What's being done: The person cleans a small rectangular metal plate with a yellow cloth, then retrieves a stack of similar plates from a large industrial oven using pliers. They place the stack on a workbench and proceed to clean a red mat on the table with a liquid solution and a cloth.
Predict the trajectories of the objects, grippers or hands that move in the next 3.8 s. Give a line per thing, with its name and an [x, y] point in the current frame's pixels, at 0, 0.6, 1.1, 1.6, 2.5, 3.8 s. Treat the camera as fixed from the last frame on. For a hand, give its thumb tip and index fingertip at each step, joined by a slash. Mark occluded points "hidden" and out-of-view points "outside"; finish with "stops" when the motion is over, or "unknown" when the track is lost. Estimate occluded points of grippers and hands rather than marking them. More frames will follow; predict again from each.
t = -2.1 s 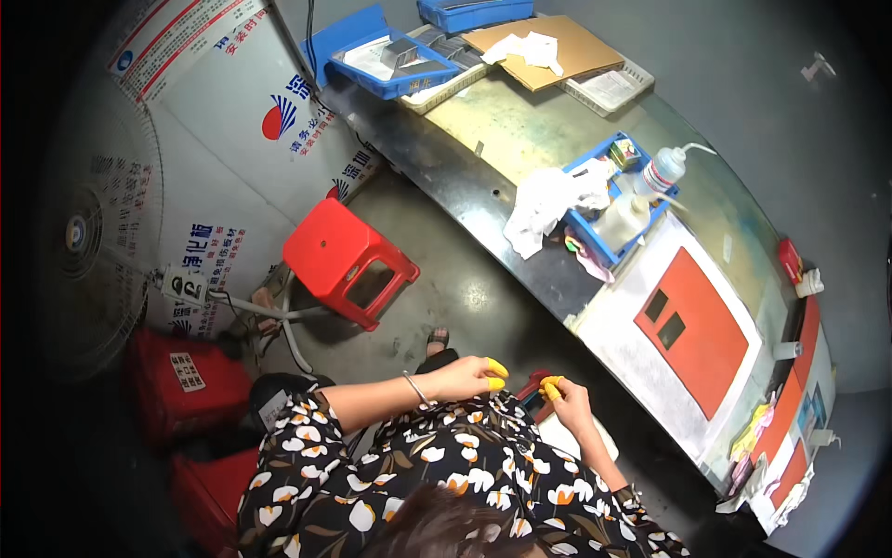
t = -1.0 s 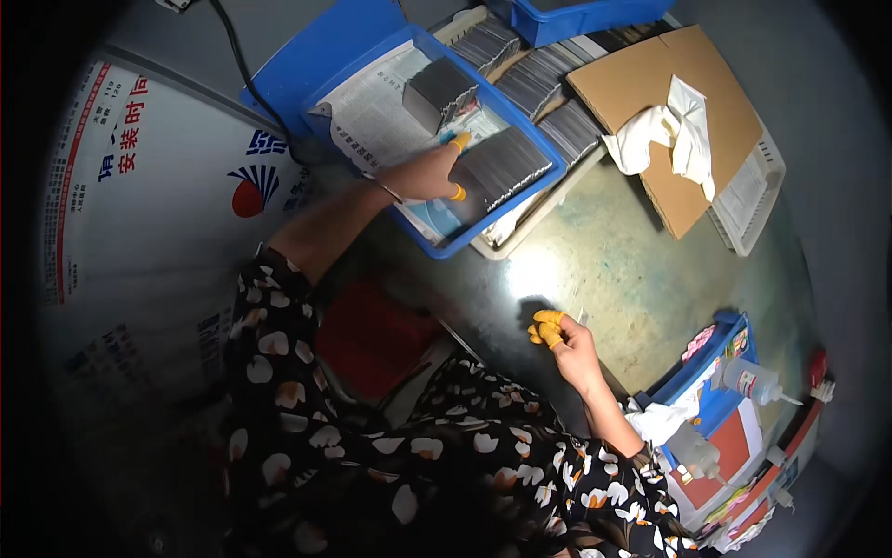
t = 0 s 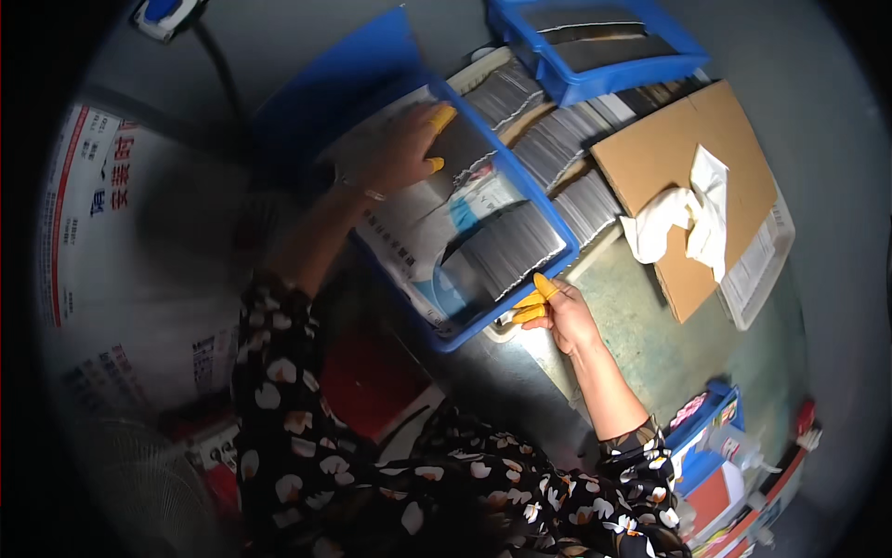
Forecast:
short stack of dark gray plates: [457, 144] [453, 157] [470, 149] [462, 153] [455, 174] [448, 136]
left hand: [431, 153]/[443, 123] [409, 179]/[419, 170] [430, 163]/[442, 146] [423, 172]/[443, 159] [453, 170]/[467, 165] [428, 165]/[444, 124]
right hand: [540, 276]/[525, 287] [546, 275]/[531, 285] [547, 276]/[532, 286] [546, 276]/[532, 285] [545, 275]/[532, 283] [556, 340]/[556, 333]

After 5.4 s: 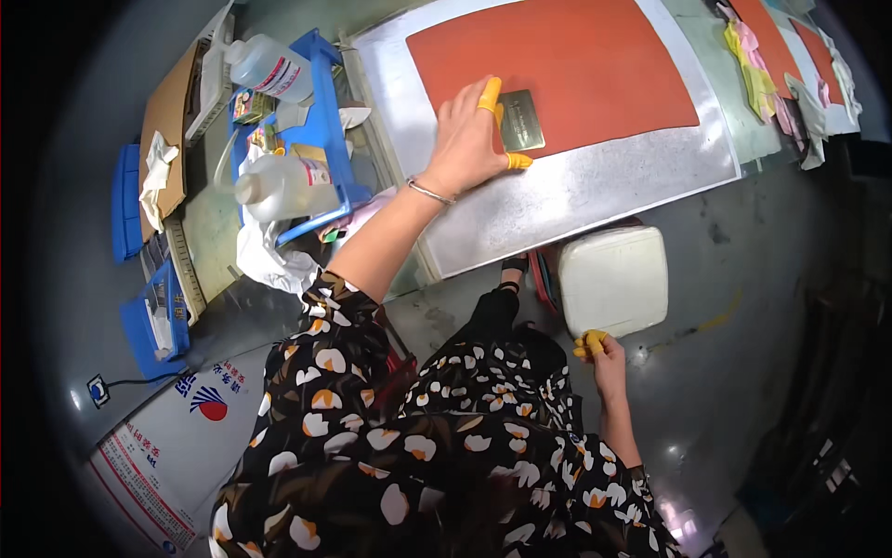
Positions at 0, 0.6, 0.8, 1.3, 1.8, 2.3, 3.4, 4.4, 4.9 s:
shiny dark gold metal plates: [519, 121] [515, 129] [515, 130] [521, 124] [521, 124] [521, 124] [523, 101] [531, 132] [543, 182]
shiny dark gold metal plates: hidden [470, 101] [470, 101] [470, 101] [451, 124] [460, 129] stops
left hand: [517, 157]/[489, 86] [520, 157]/[500, 99] [520, 156]/[499, 101] [487, 164]/[439, 88] [475, 167]/[442, 102] [474, 165]/[447, 97] [493, 110]/[525, 90] [482, 78]/[558, 126] [524, 109]/[572, 196]
right hand: [589, 339]/[581, 337] [613, 312]/[606, 313] [609, 316]/[602, 317] [600, 312]/[593, 313] [588, 308]/[582, 311] [584, 309]/[577, 309] [593, 311]/[586, 311] [599, 297]/[601, 283] [568, 236]/[578, 147]

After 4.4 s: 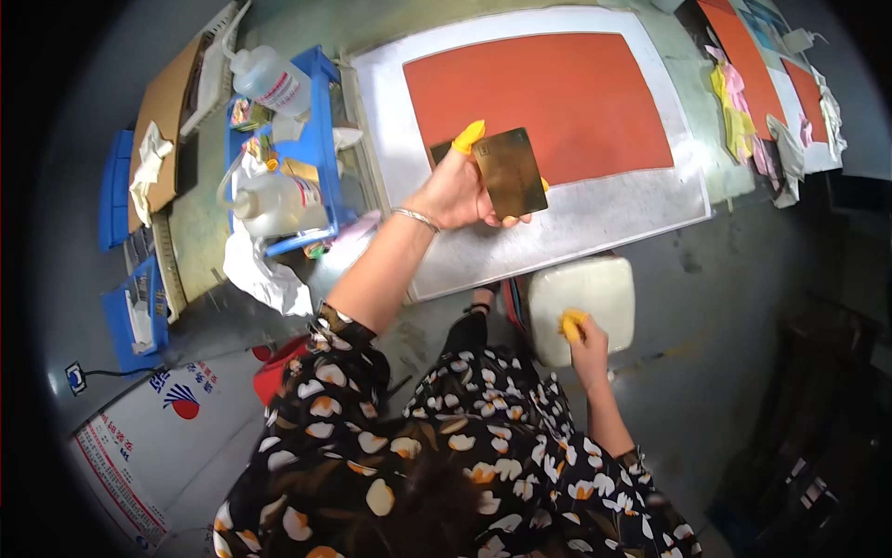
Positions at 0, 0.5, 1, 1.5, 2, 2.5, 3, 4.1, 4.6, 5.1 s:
shiny dark gold metal plates: [510, 173] [516, 226] [507, 219] [498, 222] [493, 229] [499, 227] [605, 299] [578, 290] [509, 142] [516, 149]
stool with white cushion: [581, 310] [581, 310] [581, 310] [581, 310] [581, 310] [581, 310] [581, 310] [581, 310] [581, 310] [606, 314]
left hand: [469, 119]/[536, 168] [505, 152]/[543, 235] [494, 150]/[536, 201] [482, 147]/[533, 202] [477, 152]/[529, 204] [479, 158]/[532, 200] [560, 173]/[620, 249] [543, 218]/[583, 253] [521, 115]/[485, 127] [508, 119]/[469, 124]
right hand: [565, 324]/[567, 311] [536, 273]/[551, 193] [527, 260]/[540, 185] [517, 265]/[536, 188] [510, 266]/[532, 186] [514, 271]/[534, 192] [589, 318]/[633, 247] [591, 330]/[629, 263] [622, 341]/[647, 312] [631, 370]/[645, 353]

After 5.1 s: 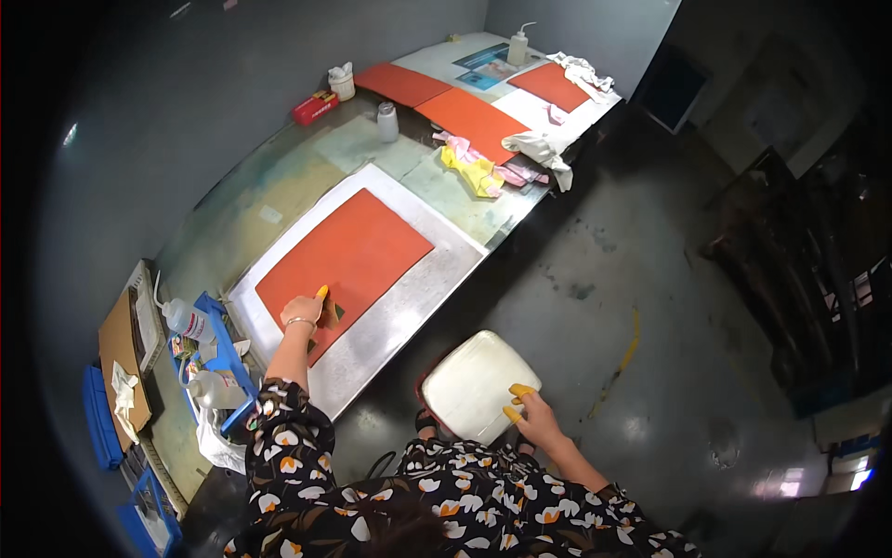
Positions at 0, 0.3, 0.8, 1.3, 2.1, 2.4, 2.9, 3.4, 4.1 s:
stool with white cushion: [479, 386] [493, 387] [506, 392] [506, 392] hidden hidden hidden hidden hidden
left hand: [327, 294]/[310, 308] [410, 352]/[412, 358] [624, 441]/[615, 442] [636, 446]/[635, 437] [682, 298]/[682, 296] [704, 283]/[702, 289] [749, 265]/[747, 266] [776, 227]/[777, 231] [778, 176]/[780, 171]
right hand: [508, 412]/[514, 393] [567, 403]/[565, 398] [610, 403]/[607, 398] [617, 415]/[612, 411] [670, 330]/[669, 333] [683, 378]/[680, 381] [740, 330]/[738, 331] [788, 241]/[788, 241] [788, 181]/[791, 180]

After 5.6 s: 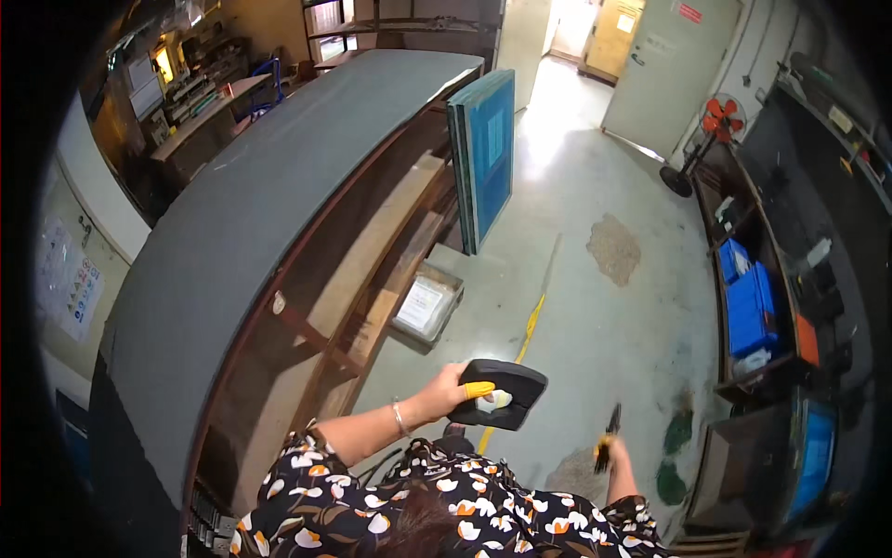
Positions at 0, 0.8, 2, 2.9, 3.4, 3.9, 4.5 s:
black-handled pliers: [609, 437] [639, 215] [621, 129] [588, 74] [612, 72] [624, 61] [639, 58]
black square pad with a hole: [498, 395] [615, 144] [595, 64] [573, 45] [593, 49] [610, 50] [619, 53]
left hand: [490, 389]/[497, 384] [609, 143]/[616, 148] [584, 62]/[591, 66] [567, 42]/[571, 45] [588, 47]/[591, 49] [607, 48]/[609, 50] [616, 50]/[617, 52]
right hand: [602, 442]/[601, 445] [643, 232]/[642, 231] [617, 135]/[615, 136] [585, 79]/[586, 80] [611, 76]/[610, 76] [624, 64]/[623, 65] [638, 61]/[637, 61]

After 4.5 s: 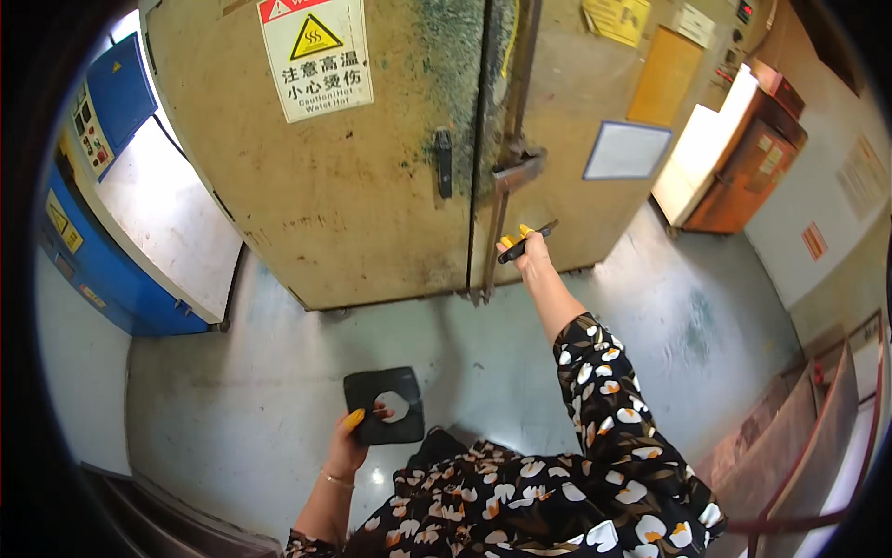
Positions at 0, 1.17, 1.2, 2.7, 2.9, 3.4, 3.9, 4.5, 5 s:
black-handled pliers: [527, 243] [612, 250] [619, 260] [523, 189] [510, 128] [481, 46] stops
black square pad with a hole: [385, 406] [450, 173] [452, 174] [433, 241] [423, 308] [369, 424] [383, 356] [370, 233] [376, 237]
beige oven door with latch lever: [585, 139] [601, 108] [613, 114] [696, 115] stops
beige oven door with heat warning sign: [346, 153] [345, 120] [352, 118] [275, 170] [212, 191] [202, 261] stops
left hand: [356, 414]/[372, 403] [437, 172]/[443, 157] [437, 173]/[444, 159] [428, 244]/[406, 234] [418, 319]/[404, 306] [350, 428]/[341, 421] [365, 362]/[371, 361] [353, 236]/[356, 233] [361, 238]/[363, 238]
right hand: [522, 232]/[515, 229] [611, 247]/[599, 247] [617, 258]/[606, 257] [524, 191]/[517, 195] [513, 131]/[507, 134] [480, 43]/[478, 53] stops

